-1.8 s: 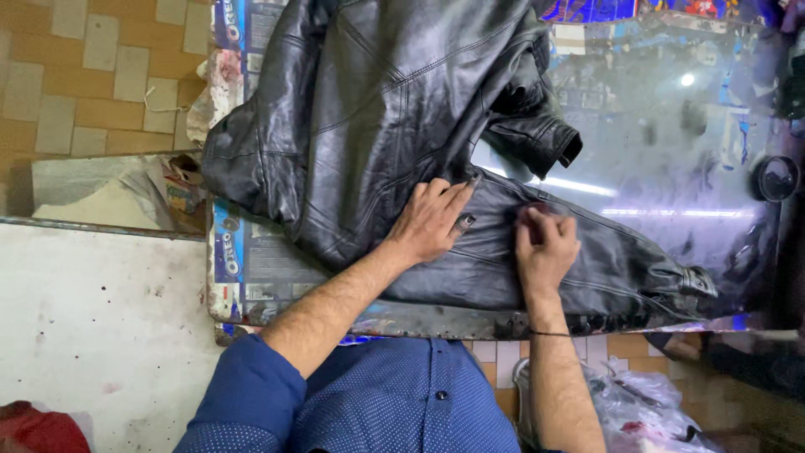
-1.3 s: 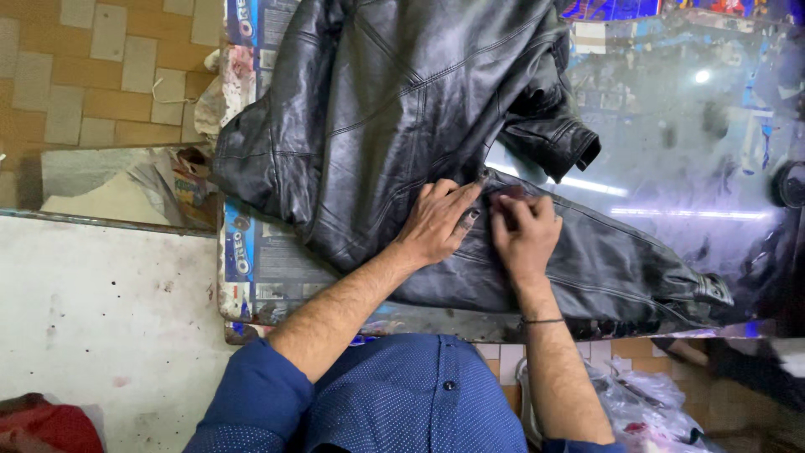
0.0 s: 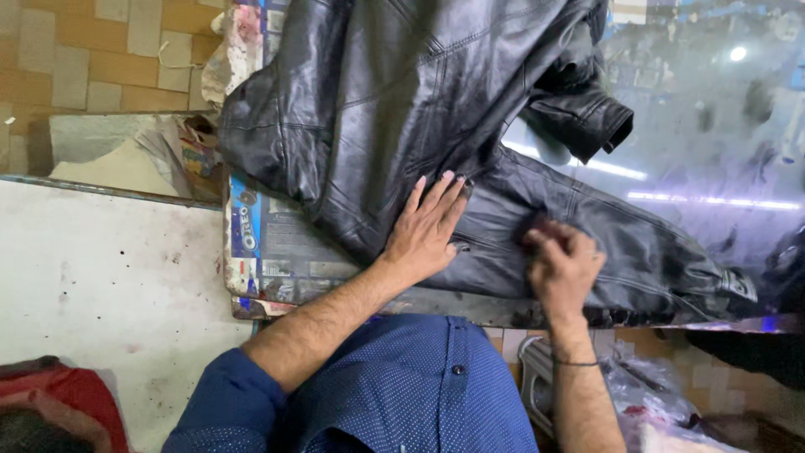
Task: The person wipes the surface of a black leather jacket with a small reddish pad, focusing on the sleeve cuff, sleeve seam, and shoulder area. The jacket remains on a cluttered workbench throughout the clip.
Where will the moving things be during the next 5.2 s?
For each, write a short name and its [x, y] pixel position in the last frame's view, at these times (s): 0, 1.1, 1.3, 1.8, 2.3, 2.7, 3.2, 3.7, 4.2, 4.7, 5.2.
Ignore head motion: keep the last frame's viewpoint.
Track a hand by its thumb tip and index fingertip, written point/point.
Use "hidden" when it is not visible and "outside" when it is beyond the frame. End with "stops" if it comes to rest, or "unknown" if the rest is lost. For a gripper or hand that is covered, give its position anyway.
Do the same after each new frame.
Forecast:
black leather jacket: [443, 136] [445, 130] [445, 132] [445, 130] [444, 132] [445, 130] [443, 113] [444, 101] [432, 105] [410, 97] [378, 96]
small reddish sponge pad: [541, 232] [466, 208] [478, 193] [509, 216] [441, 219] [477, 238] [484, 210] [488, 210] [597, 259] [755, 273] [748, 251]
left hand: [451, 248]/[464, 193] [440, 242]/[445, 185] [443, 245]/[444, 185] [429, 237]/[447, 188] [420, 250]/[418, 193] [421, 252]/[416, 195] [425, 239]/[430, 183] [419, 243]/[417, 181] [409, 247]/[408, 187] [382, 224]/[383, 193] [336, 226]/[351, 198]
right hand: [544, 248]/[534, 236] [459, 226]/[457, 212] [480, 202]/[480, 191] [511, 226]/[492, 226] [442, 237]/[433, 218] [469, 262]/[468, 246] [471, 237]/[483, 219] [487, 215]/[488, 207] [582, 268]/[577, 261] [721, 279]/[755, 279] [699, 292]/[715, 279]

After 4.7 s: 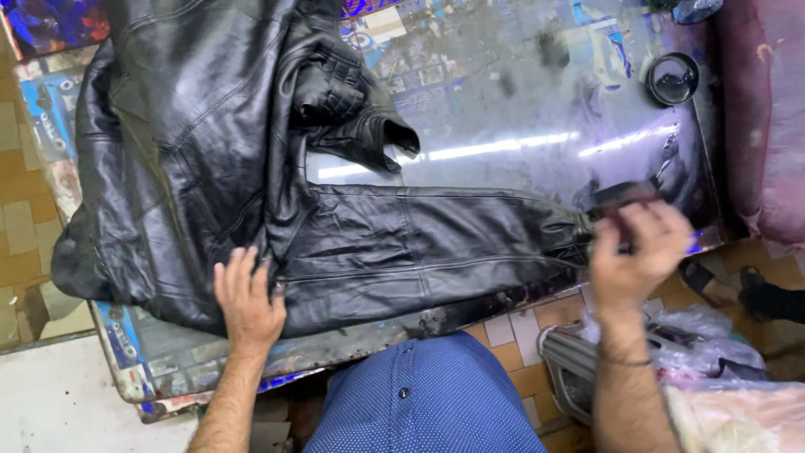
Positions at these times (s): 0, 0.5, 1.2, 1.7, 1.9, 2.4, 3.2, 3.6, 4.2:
black leather jacket: [258, 170] [236, 178] [248, 184] [231, 174] [238, 175] [251, 210] [261, 207] [258, 210] [264, 199]
small reddish sponge pad: [625, 208] [640, 183] [642, 182] [599, 278] [621, 249] [563, 242] [553, 259] [580, 242] [602, 284]
left hand: [280, 286]/[266, 259] [241, 302]/[245, 273] [517, 244]/[554, 232] [566, 225]/[573, 221] [580, 221]/[583, 218] [594, 211]/[612, 206] [594, 206]/[617, 197] [595, 204]/[612, 197] [527, 276]/[535, 239]
right hand: [608, 223]/[627, 213] [616, 238]/[622, 221] [623, 186]/[651, 169] [580, 299]/[616, 279] [586, 270]/[618, 255] [575, 263]/[562, 252] [553, 276]/[554, 255] [568, 252]/[578, 234] [586, 302]/[613, 288]

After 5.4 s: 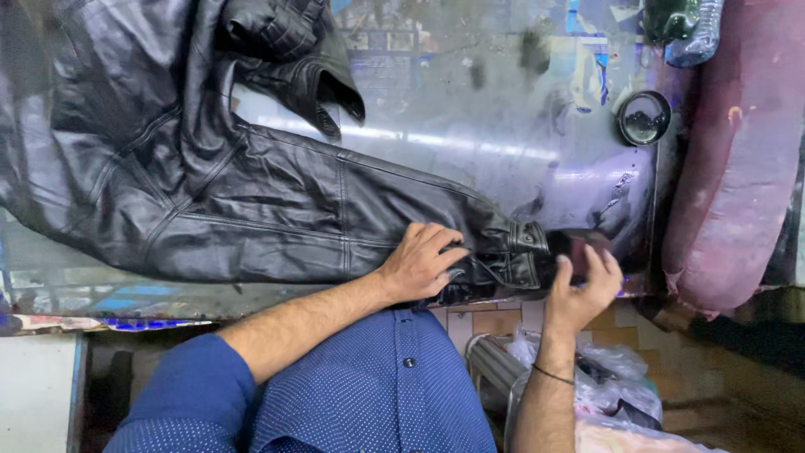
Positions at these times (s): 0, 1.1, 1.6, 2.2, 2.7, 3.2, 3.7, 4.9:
small reddish sponge pad: [581, 249] [575, 252] [575, 252] [575, 252] [575, 252] [546, 260] [489, 247] [496, 247]
left hand: [447, 275]/[464, 252] [431, 246]/[437, 226] [433, 236]/[426, 218] [431, 254]/[428, 233] [421, 284]/[439, 221] [420, 286]/[436, 226] [419, 296]/[437, 224] [422, 308]/[444, 229]
right hand: [559, 261]/[590, 248] [496, 180]/[490, 166] [489, 196]/[479, 183] [478, 195]/[473, 187] [574, 264]/[622, 263] [531, 268]/[555, 246] [470, 260]/[477, 242] [485, 264]/[485, 245]

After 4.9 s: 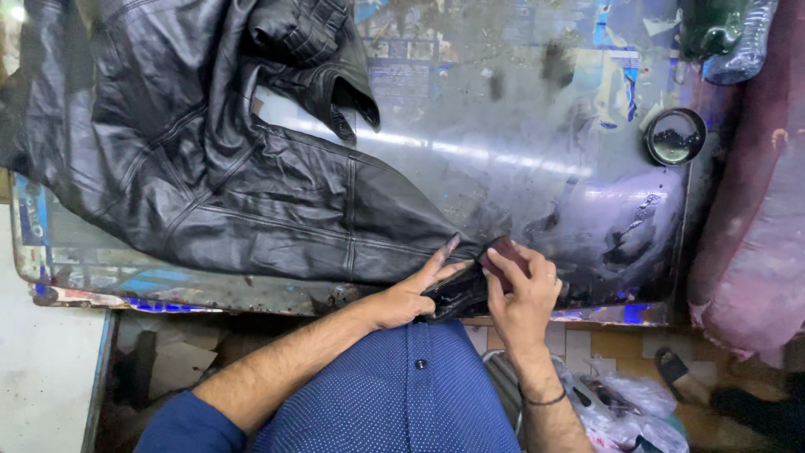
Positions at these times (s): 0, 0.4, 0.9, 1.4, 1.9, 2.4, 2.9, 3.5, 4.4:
black leather jacket: [211, 120] [212, 120] [211, 105] [221, 77] [218, 73] [220, 82] [207, 88] [209, 85] [208, 95]
small reddish sponge pad: [504, 259] [525, 257] [577, 246] [577, 246] [577, 246] [577, 246] [577, 246] [577, 246] [517, 263]
left hand: [427, 315]/[455, 238] [428, 313]/[455, 236] [455, 310]/[460, 257] [473, 249]/[491, 233] [453, 271]/[472, 252] [470, 274]/[469, 258] [434, 215]/[450, 222] [415, 219]/[444, 222] [428, 226]/[458, 225]
right hand: [493, 276]/[494, 257] [501, 267]/[506, 248] [550, 267]/[602, 246] [501, 267]/[508, 259] [504, 252]/[507, 240] [449, 233]/[443, 205] [471, 284]/[480, 255] [447, 287]/[473, 246] [508, 267]/[540, 251]

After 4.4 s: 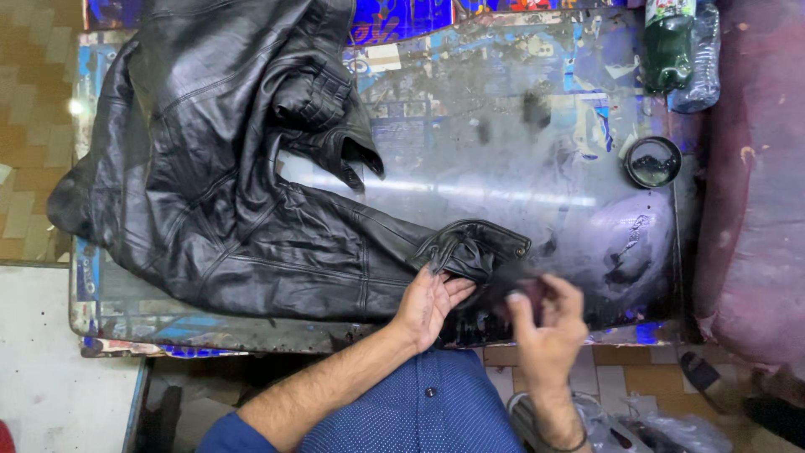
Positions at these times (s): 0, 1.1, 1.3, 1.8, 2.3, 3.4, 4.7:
black leather jacket: [239, 164] [242, 167] [242, 169] [243, 168] [241, 166] [272, 172] [266, 141]
small reddish sponge pad: [522, 289] [508, 289] [488, 286] [488, 290] [509, 290] [568, 281] [568, 281]
left hand: [436, 261]/[464, 259] [454, 278]/[480, 271] [453, 271]/[484, 268] [441, 270]/[471, 271] [439, 260]/[475, 264] [221, 270]/[223, 247] [243, 182]/[233, 147]
right hand: [513, 294]/[542, 277] [500, 276]/[528, 265] [489, 278]/[517, 261] [484, 284]/[512, 262] [512, 299]/[549, 268] [517, 315]/[530, 292] [555, 244]/[571, 237]

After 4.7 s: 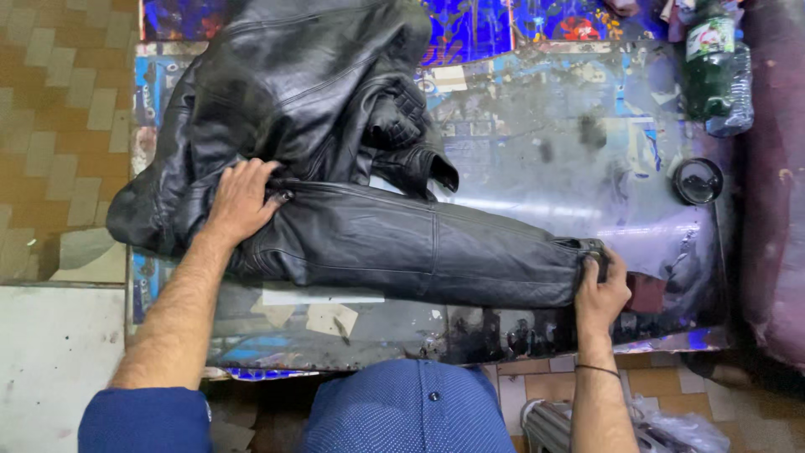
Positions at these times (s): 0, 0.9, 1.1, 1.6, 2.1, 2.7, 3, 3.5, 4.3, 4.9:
black leather jacket: [314, 157] [309, 170] [309, 171] [313, 175] [320, 178] [308, 176] [295, 178] [289, 182] [299, 209] [285, 202]
small reddish sponge pad: [643, 292] [643, 292] [636, 291] [567, 283] [594, 282] [703, 261] [741, 201] [709, 249] [683, 283] [673, 297]
left hand: [286, 197]/[278, 163] [410, 289]/[427, 260] [511, 299]/[544, 278] [515, 301]/[536, 251] [518, 305]/[541, 254] [512, 300]/[535, 264] [498, 290]/[516, 252] [481, 283]/[497, 247] [468, 284]/[482, 252] [478, 307]/[507, 273]
right hand: [591, 257]/[605, 250] [648, 299]/[683, 288] [635, 286]/[660, 276] [569, 284]/[562, 276] [595, 290]/[600, 278] [701, 259]/[731, 247] [725, 202]/[748, 173] [687, 246]/[695, 234] [671, 303]/[665, 293] [654, 315]/[665, 297]

